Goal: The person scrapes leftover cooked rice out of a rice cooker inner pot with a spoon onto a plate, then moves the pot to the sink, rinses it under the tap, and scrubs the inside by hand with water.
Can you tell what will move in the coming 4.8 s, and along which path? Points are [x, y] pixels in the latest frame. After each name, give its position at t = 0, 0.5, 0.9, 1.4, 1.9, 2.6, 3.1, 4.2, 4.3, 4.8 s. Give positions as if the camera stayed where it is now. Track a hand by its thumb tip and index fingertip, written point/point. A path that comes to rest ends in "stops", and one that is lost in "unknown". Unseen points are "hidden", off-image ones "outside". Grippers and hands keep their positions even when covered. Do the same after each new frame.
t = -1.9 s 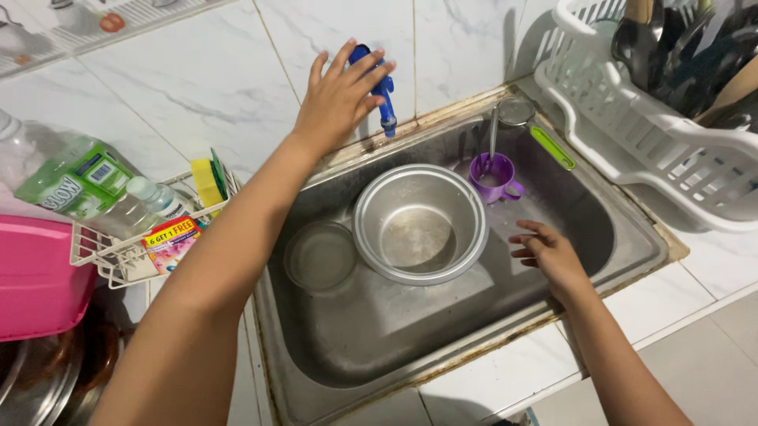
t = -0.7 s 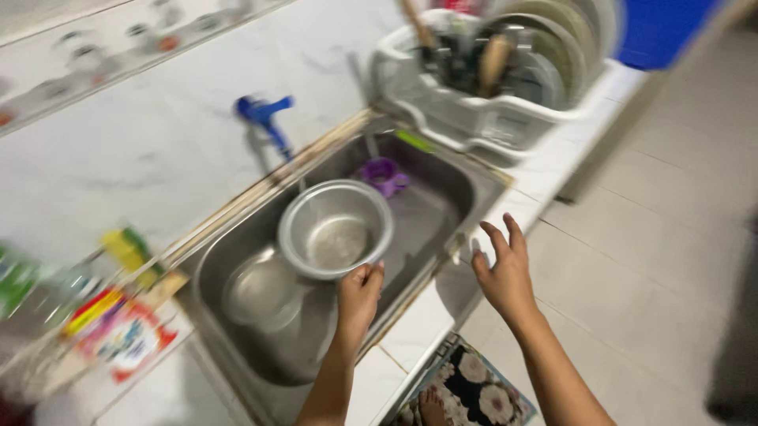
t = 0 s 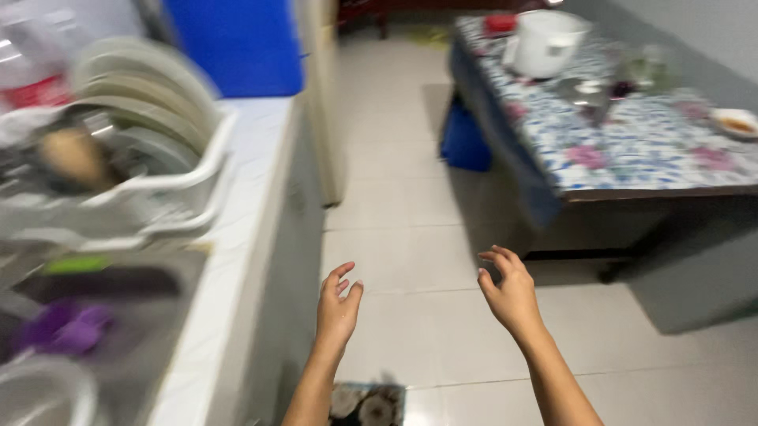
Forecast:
steel lid with white knob: [583, 91] [583, 91] [583, 91] [583, 91] [583, 91] [583, 91] [583, 91] [619, 117] [627, 116] [712, 132]
left hand: [360, 283]/[353, 264] [466, 203]/[459, 191] [503, 165]/[498, 160] [509, 143]/[506, 139] [499, 137]/[493, 135] [515, 129]/[508, 130] [495, 124]/[489, 124] [482, 146]/[471, 147] [481, 144]/[470, 147] [479, 134]/[472, 137]
right hand: [484, 269]/[484, 254] [565, 193]/[561, 187] [600, 162]/[597, 154] [633, 120]/[640, 97] [654, 92]/[660, 74] [649, 77]/[656, 69] [657, 52]/[661, 48] [636, 96]/[627, 90] [642, 94]/[635, 90] [718, 94]/[727, 91]

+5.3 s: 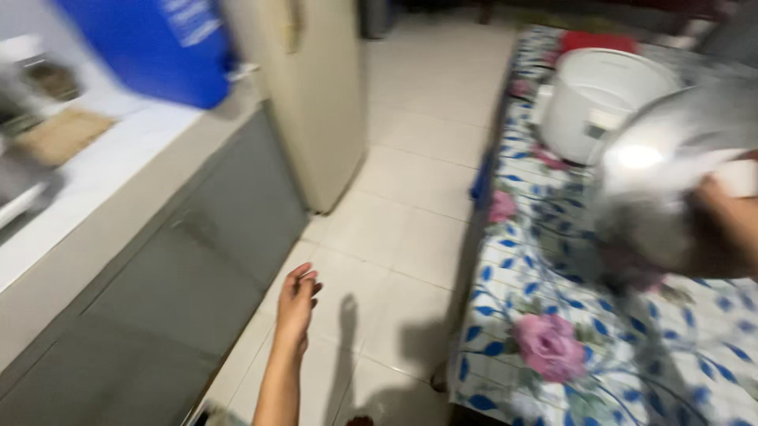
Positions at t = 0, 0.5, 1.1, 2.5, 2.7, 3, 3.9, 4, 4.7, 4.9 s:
steel lid with white knob: [687, 183] [358, 233] [95, 282] [3, 326] stops
left hand: [309, 280]/[309, 266] [157, 416]/[159, 396] outside outside outside outside outside outside outside outside
right hand: [655, 197]/[676, 180] [327, 244]/[329, 221] outside outside outside outside outside outside outside outside

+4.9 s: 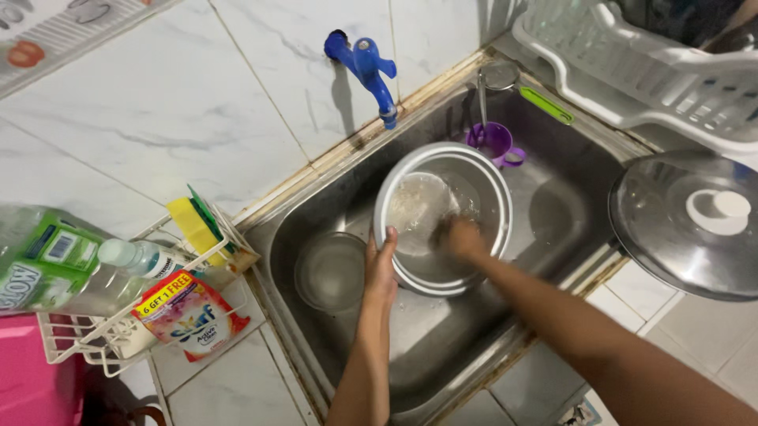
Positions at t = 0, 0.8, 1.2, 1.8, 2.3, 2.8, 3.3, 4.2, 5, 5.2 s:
silver rice cooker inner pot: [442, 219] [450, 219] [450, 229] [452, 221] [456, 229] [455, 219] [457, 228] [462, 228] stops
left hand: [391, 228]/[384, 214] [411, 237]/[397, 204] [414, 251]/[400, 204] [414, 234]/[405, 201] [430, 239]/[422, 208] [410, 221]/[407, 202] [426, 247]/[421, 212] [422, 249]/[408, 220] stops
right hand: [442, 230]/[451, 222] [412, 206]/[424, 182] [488, 171]/[492, 166] [412, 240]/[407, 245] [448, 216]/[447, 214] [436, 213]/[414, 208] [460, 260]/[450, 238] [441, 272]/[420, 240] [445, 269]/[439, 233] [451, 269]/[439, 232]

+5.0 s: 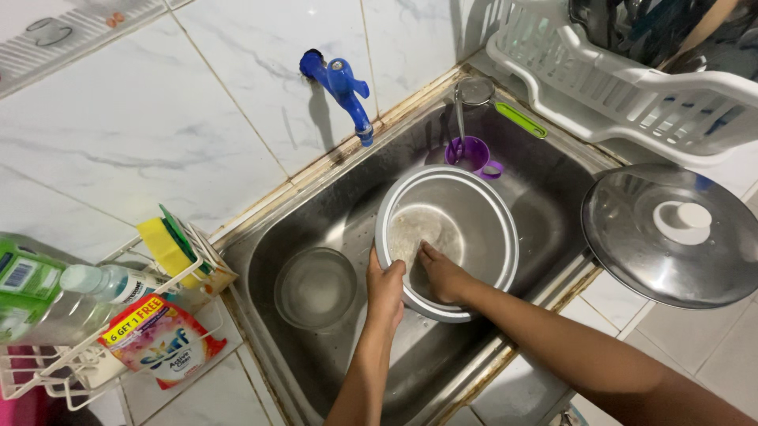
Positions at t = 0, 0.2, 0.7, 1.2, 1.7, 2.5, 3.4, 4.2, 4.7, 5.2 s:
silver rice cooker inner pot: [447, 243] [446, 243] [448, 243] [448, 243] [446, 248] [442, 258] [430, 255] [432, 263] [433, 267] [427, 259]
left hand: [402, 266]/[387, 234] [402, 267]/[387, 233] [402, 267]/[389, 234] [403, 268]/[389, 230] [392, 268]/[391, 239] [387, 273]/[393, 245] [372, 281]/[380, 246] [369, 283]/[376, 250] [369, 285]/[378, 244] [366, 284]/[373, 248]
right hand: [428, 284]/[422, 247] [435, 284]/[422, 246] [434, 286]/[422, 245] [434, 283]/[422, 245] [438, 261]/[443, 226] [431, 228]/[424, 214] [429, 217]/[427, 205] [406, 232]/[398, 223] [396, 272]/[378, 256] [399, 241]/[402, 214]

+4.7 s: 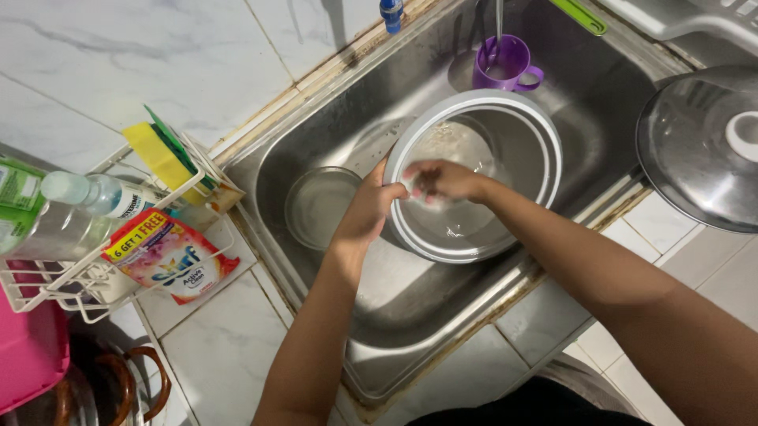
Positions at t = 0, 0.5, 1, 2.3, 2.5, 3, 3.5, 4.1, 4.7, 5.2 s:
right hand: [427, 185]/[407, 168] [432, 150]/[434, 121] [449, 149]/[462, 125] [441, 172]/[430, 128] [447, 159]/[445, 121] [440, 171]/[431, 133] [436, 179]/[422, 138] [439, 172]/[424, 143] [443, 156]/[435, 127] [439, 161]/[425, 138]

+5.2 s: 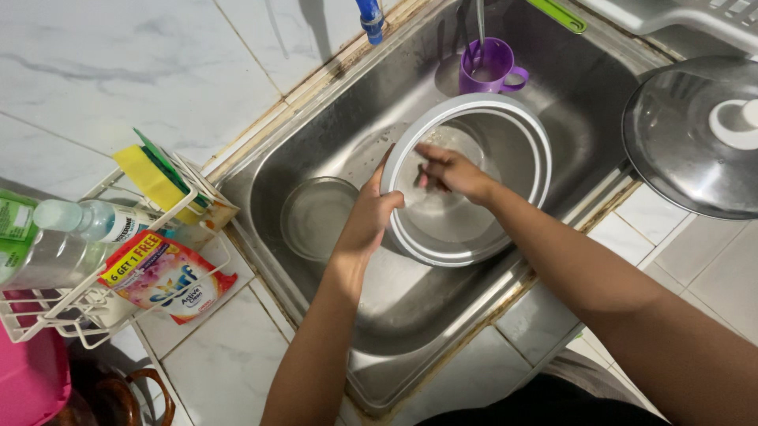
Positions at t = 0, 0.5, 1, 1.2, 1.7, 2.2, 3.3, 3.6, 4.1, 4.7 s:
left hand: [401, 202]/[402, 147] [397, 201]/[397, 149] [396, 200]/[400, 151] [399, 198]/[399, 151] [400, 197]/[399, 145] [403, 192]/[398, 152] [393, 167]/[399, 150] stops
right hand: [428, 167]/[414, 145] [430, 172]/[417, 143] [433, 175]/[423, 133] [429, 198]/[399, 164] [426, 190]/[405, 152] [419, 191]/[402, 159] [441, 149]/[453, 128] [399, 188]/[393, 177] [445, 188]/[444, 199] [460, 148]/[454, 139]

